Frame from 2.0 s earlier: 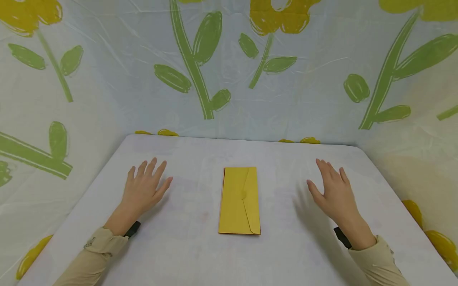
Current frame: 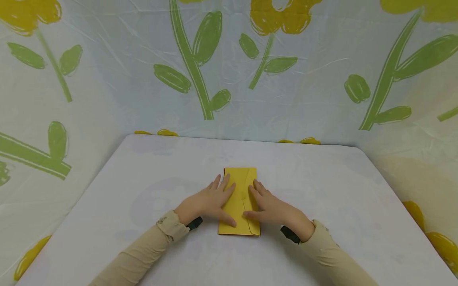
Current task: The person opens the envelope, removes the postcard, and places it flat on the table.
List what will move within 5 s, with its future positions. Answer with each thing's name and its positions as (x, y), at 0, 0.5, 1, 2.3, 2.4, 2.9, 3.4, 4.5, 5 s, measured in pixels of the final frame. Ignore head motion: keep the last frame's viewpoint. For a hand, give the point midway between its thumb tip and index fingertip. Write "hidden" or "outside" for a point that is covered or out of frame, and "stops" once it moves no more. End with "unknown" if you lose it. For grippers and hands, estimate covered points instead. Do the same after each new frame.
right hand: (249, 199) (247, 204) (247, 205) (247, 204) (248, 204) (248, 204) (248, 204) (265, 201) (264, 204)

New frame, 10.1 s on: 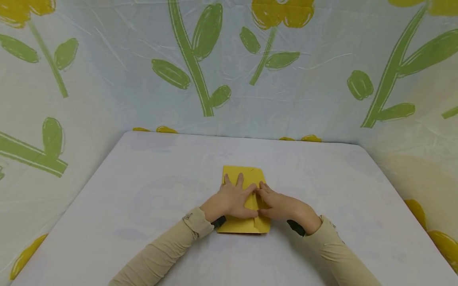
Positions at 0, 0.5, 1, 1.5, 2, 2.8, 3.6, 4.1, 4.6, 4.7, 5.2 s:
right hand: (258, 200) (257, 197) (255, 195) (255, 202) (254, 203) (254, 203) (262, 205) (262, 190) (265, 193) (265, 196) (264, 200)

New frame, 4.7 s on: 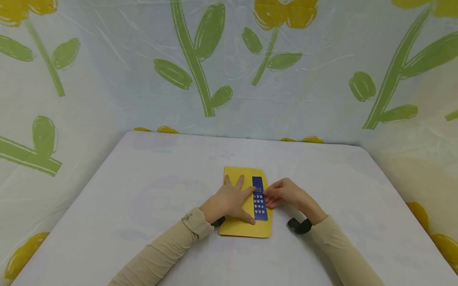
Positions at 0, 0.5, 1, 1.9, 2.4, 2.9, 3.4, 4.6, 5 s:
yellow envelope: (243, 202) (243, 202) (243, 202) (243, 201) (244, 201) (244, 202) (244, 202) (249, 202) (260, 203)
blue postcard with white text: (259, 199) (259, 199) (262, 199) (275, 198) (288, 199) (300, 203) (302, 203) (306, 201) (316, 203)
left hand: (257, 205) (256, 205) (255, 204) (258, 205) (259, 208) (260, 209) (260, 209) (260, 235) (275, 240)
right hand: (266, 197) (265, 201) (270, 201) (289, 201) (303, 204) (314, 206) (319, 203) (294, 225) (305, 224)

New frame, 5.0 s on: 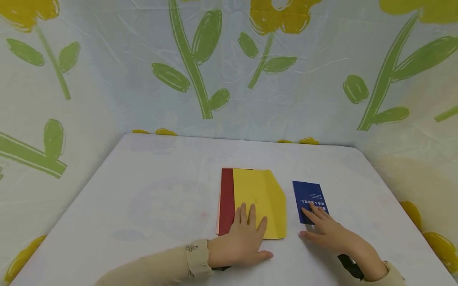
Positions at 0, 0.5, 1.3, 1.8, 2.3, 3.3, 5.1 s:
yellow envelope: (257, 203) (274, 201) (286, 196) (290, 189) (301, 185) hidden (321, 175)
blue postcard with white text: (311, 203) (327, 200) (331, 192) (337, 185) (345, 177) (352, 173) (356, 170)
left hand: (272, 239) (291, 234) (291, 241) (296, 231) (307, 225) unknown
right hand: (301, 223) (320, 217) (324, 215) (333, 206) (343, 194) (350, 188) (357, 182)

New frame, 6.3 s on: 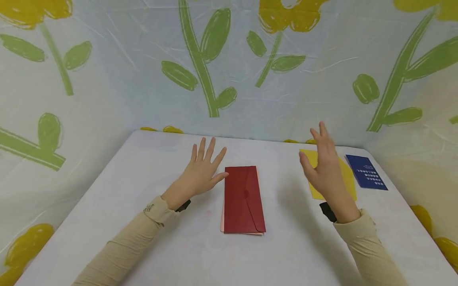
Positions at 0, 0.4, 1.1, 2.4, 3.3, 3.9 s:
left hand: (227, 162) (228, 187) unknown
right hand: (308, 142) (267, 170) (251, 204) (251, 203) (256, 196) (269, 194)

